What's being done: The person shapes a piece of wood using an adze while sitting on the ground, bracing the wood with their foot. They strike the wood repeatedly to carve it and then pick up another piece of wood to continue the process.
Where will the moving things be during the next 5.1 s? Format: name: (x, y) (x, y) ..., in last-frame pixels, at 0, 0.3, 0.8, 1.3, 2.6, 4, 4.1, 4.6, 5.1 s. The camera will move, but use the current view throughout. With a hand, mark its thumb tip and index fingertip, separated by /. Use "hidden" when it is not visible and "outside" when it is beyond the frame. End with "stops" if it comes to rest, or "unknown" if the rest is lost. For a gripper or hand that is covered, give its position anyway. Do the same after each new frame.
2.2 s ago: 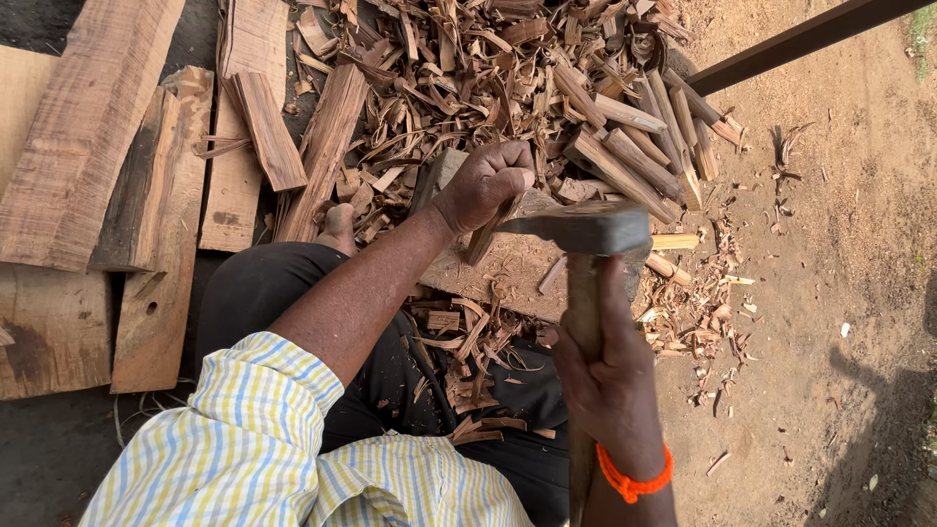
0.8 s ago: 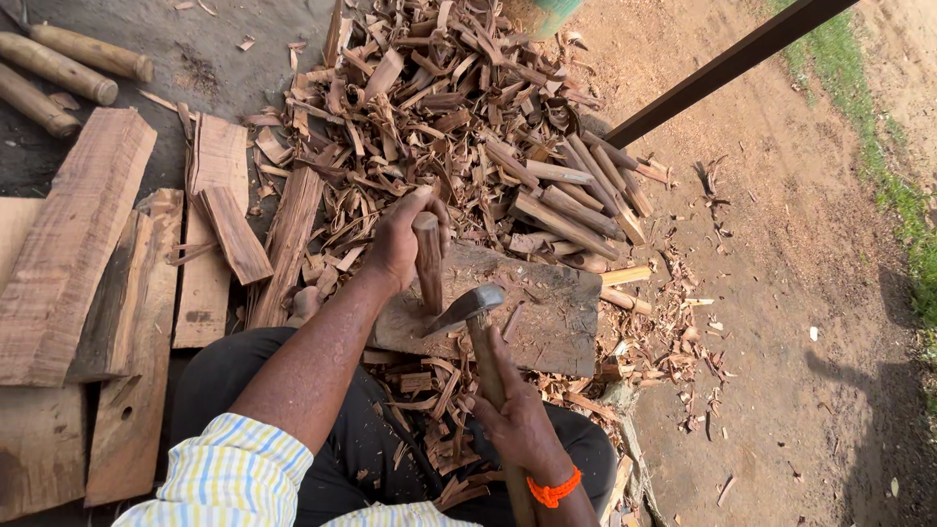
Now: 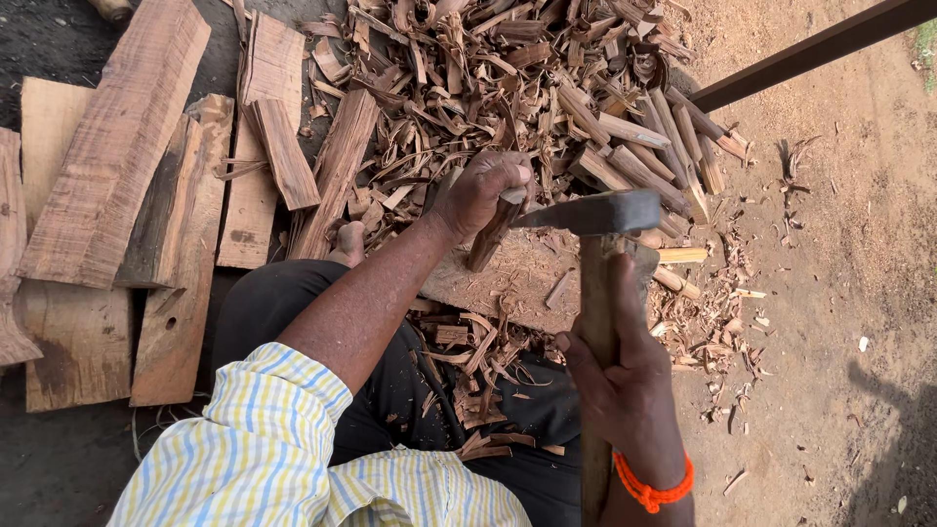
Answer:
steel adze with wooden handle: (596, 266) (569, 273) (553, 271) (567, 271) (598, 276) (589, 279) (633, 288) (607, 281) (537, 289)
left hand: (522, 175)/(525, 197) (520, 174)/(523, 194) (516, 172)/(519, 194) (520, 178)/(522, 192) (504, 153)/(512, 178) (523, 174)/(514, 183) (523, 181)/(515, 190) (528, 178)/(517, 186) (500, 138)/(518, 174)
right hand: (568, 342)/(623, 257) (556, 342)/(591, 261) (543, 341)/(576, 265) (550, 340)/(591, 263) (568, 344)/(627, 266) (562, 342)/(613, 268) (596, 349)/(673, 276) (580, 347)/(640, 278) (521, 352)/(553, 282)

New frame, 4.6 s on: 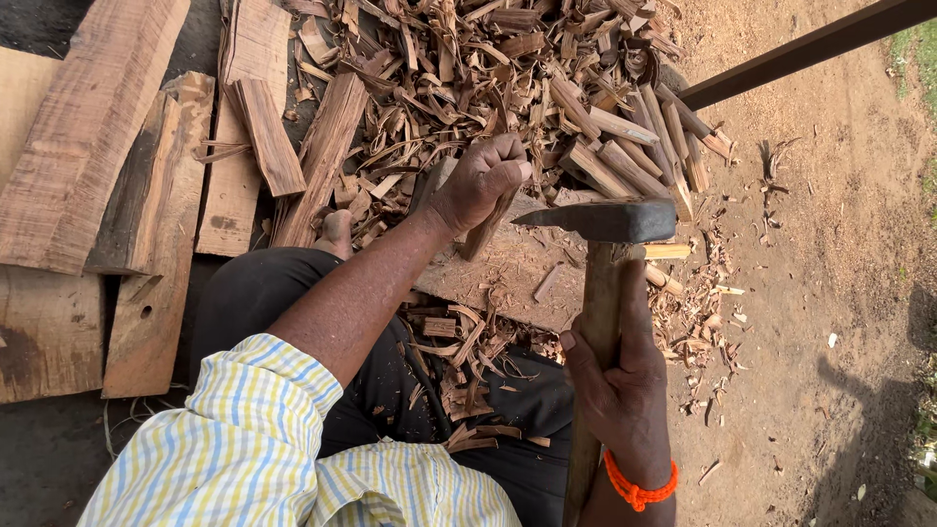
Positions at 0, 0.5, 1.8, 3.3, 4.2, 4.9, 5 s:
steel adze with wooden handle: (603, 275) (530, 282) (620, 274) (562, 277) (603, 271) (513, 287) (531, 293)
left hand: (525, 169)/(513, 178) (499, 128)/(515, 165) (505, 155)/(501, 175) (507, 155)/(503, 176) (507, 156)/(506, 169) (514, 152)/(506, 166) (515, 141)/(521, 158)
right hand: (575, 341)/(637, 274) (514, 345)/(547, 275) (581, 337)/(657, 260) (539, 337)/(590, 264) (570, 334)/(638, 263) (503, 341)/(531, 265) (515, 348)/(549, 276)

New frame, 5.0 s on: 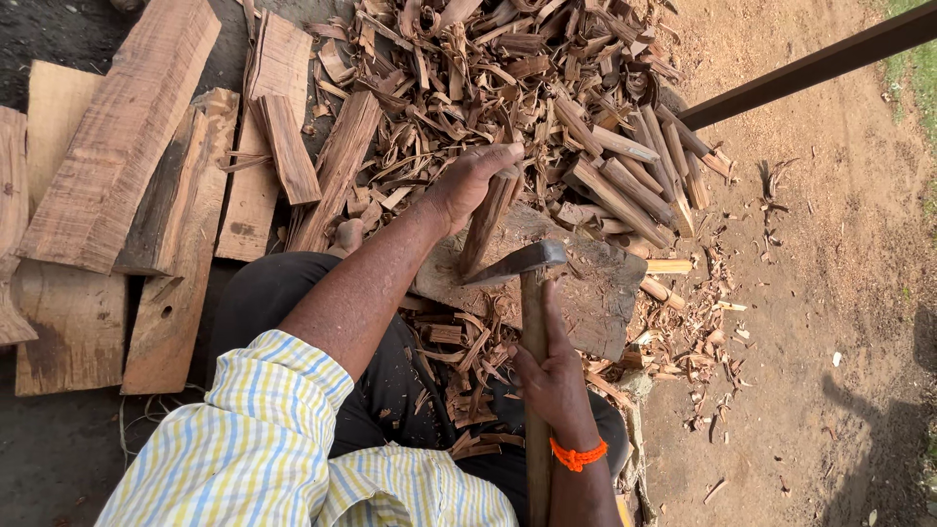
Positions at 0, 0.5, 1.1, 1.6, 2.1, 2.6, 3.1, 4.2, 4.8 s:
steel adze with wooden handle: (533, 299) (637, 279) (652, 286) (641, 292) (534, 299) (624, 282) (625, 276) (511, 284) (520, 281)
left hand: (514, 152)/(521, 169) (521, 186)/(518, 196) (524, 188)/(517, 190) (530, 187)/(519, 189) (500, 137)/(512, 176) (513, 183)/(507, 199) (513, 184)/(509, 201) (501, 163)/(502, 179) (500, 142)/(504, 176)
right hand: (518, 353)/(550, 282) (598, 343)/(679, 268) (608, 344)/(696, 281) (598, 344)/(686, 277) (513, 349)/(551, 281) (586, 339)/(671, 263) (580, 337)/(658, 258) (504, 339)/(527, 266) (510, 340)/(542, 267)

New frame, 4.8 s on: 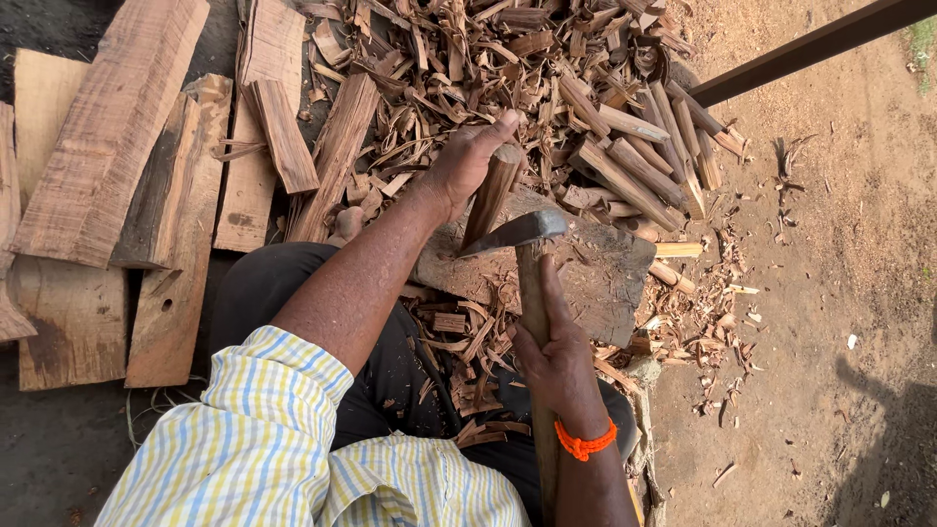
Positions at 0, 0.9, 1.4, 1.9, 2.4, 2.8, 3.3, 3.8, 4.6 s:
steel adze with wooden handle: (529, 272) (636, 277) (594, 284) (608, 267) (541, 275) (526, 287) (525, 283) (508, 285) (540, 277)
short dark wooden peg: (490, 196) (490, 216) (485, 225) (488, 223) (488, 226) (491, 220) (487, 212) (484, 213) (491, 218)
left hand: (513, 128)/(516, 165) (522, 163)/(517, 181) (522, 167)/(522, 188) (527, 168)/(528, 193) (527, 167)/(524, 189) (521, 157)/(517, 178) (515, 150)/(513, 174) (510, 150)/(516, 175) (520, 159)/(520, 182)
right hand: (516, 331)/(552, 258) (587, 344)/(649, 264) (560, 348)/(611, 266) (573, 333)/(629, 254) (532, 341)/(566, 264) (515, 344)/(540, 270) (512, 345)/(545, 275) (506, 340)/(530, 270) (521, 342)/(553, 267)

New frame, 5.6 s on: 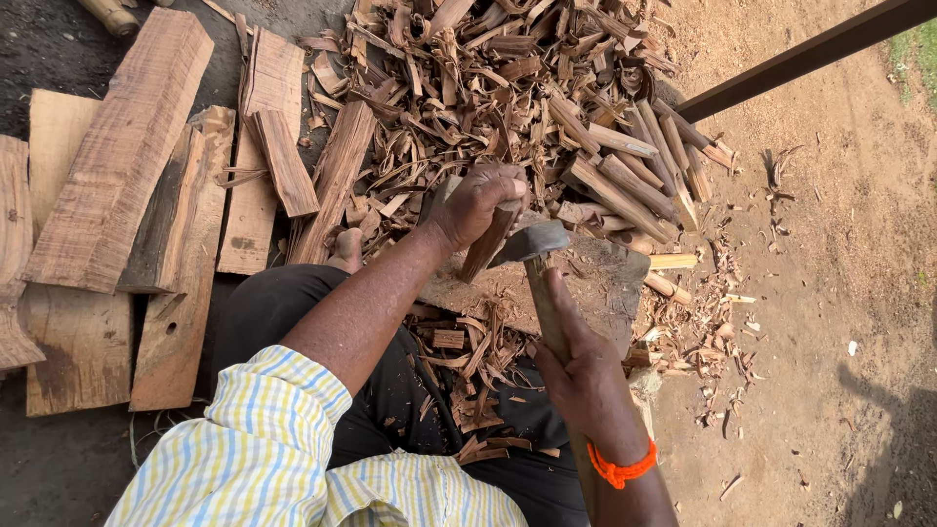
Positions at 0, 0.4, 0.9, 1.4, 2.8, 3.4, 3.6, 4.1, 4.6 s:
steel adze with wooden handle: (539, 284) (549, 274) (533, 282) (525, 280) (524, 292) (560, 275) (642, 302) (554, 311) (549, 302)
left hand: (515, 179)/(514, 199) (519, 183)/(523, 201) (521, 182)/(526, 202) (512, 170)/(513, 188) (512, 169)/(509, 186) (521, 188)/(520, 196) (527, 193)/(523, 203) (527, 196)/(524, 207) (530, 203)/(526, 210)
right hand: (537, 343)/(564, 265) (552, 332)/(596, 255) (527, 348)/(552, 269) (524, 346)/(545, 268) (514, 354)/(544, 283) (539, 336)/(577, 254) (589, 352)/(661, 275) (534, 369)/(564, 294) (534, 373)/(558, 299)

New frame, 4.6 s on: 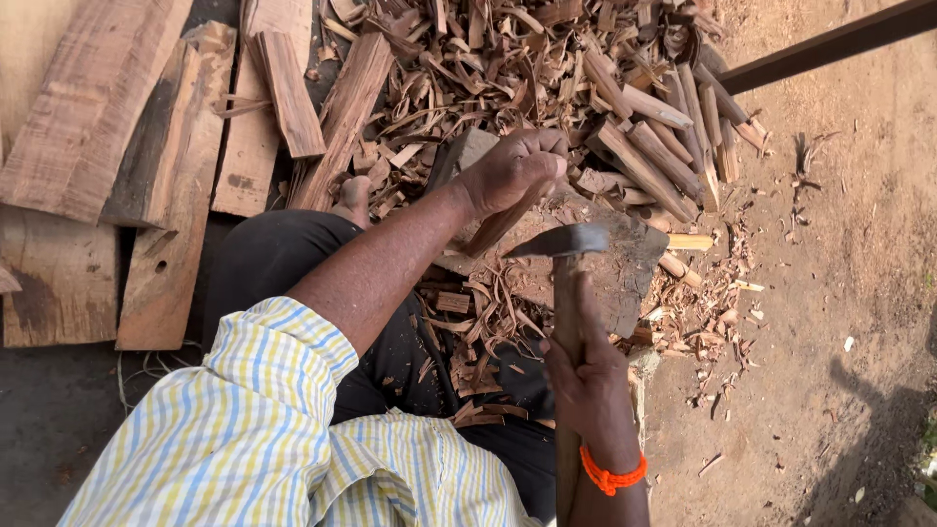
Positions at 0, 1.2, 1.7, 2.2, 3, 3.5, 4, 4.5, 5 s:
steel adze with wooden handle: (567, 281) (621, 287) (543, 281) (547, 264) (590, 259) (684, 286) (707, 298) (637, 281) (667, 296)
short dark wooden peg: (507, 217) (497, 220) (503, 208) (508, 196) (503, 200) (501, 211) stops
left hand: (553, 175)/(548, 183) (549, 162)/(532, 165) (539, 143)/(538, 165) (536, 151)/(535, 167) (533, 138)/(525, 151) (534, 152)/(532, 173) (532, 154)/(534, 177) (527, 144)/(529, 170) (534, 151)/(534, 179)
right hand: (546, 353)/(576, 279) (585, 338)/(656, 270) (529, 344)/(565, 278) (543, 328)/(579, 256) (567, 324)/(618, 254) (625, 341)/(715, 266) (632, 345)/(749, 275) (598, 335)/(682, 265) (617, 351)/(723, 292)

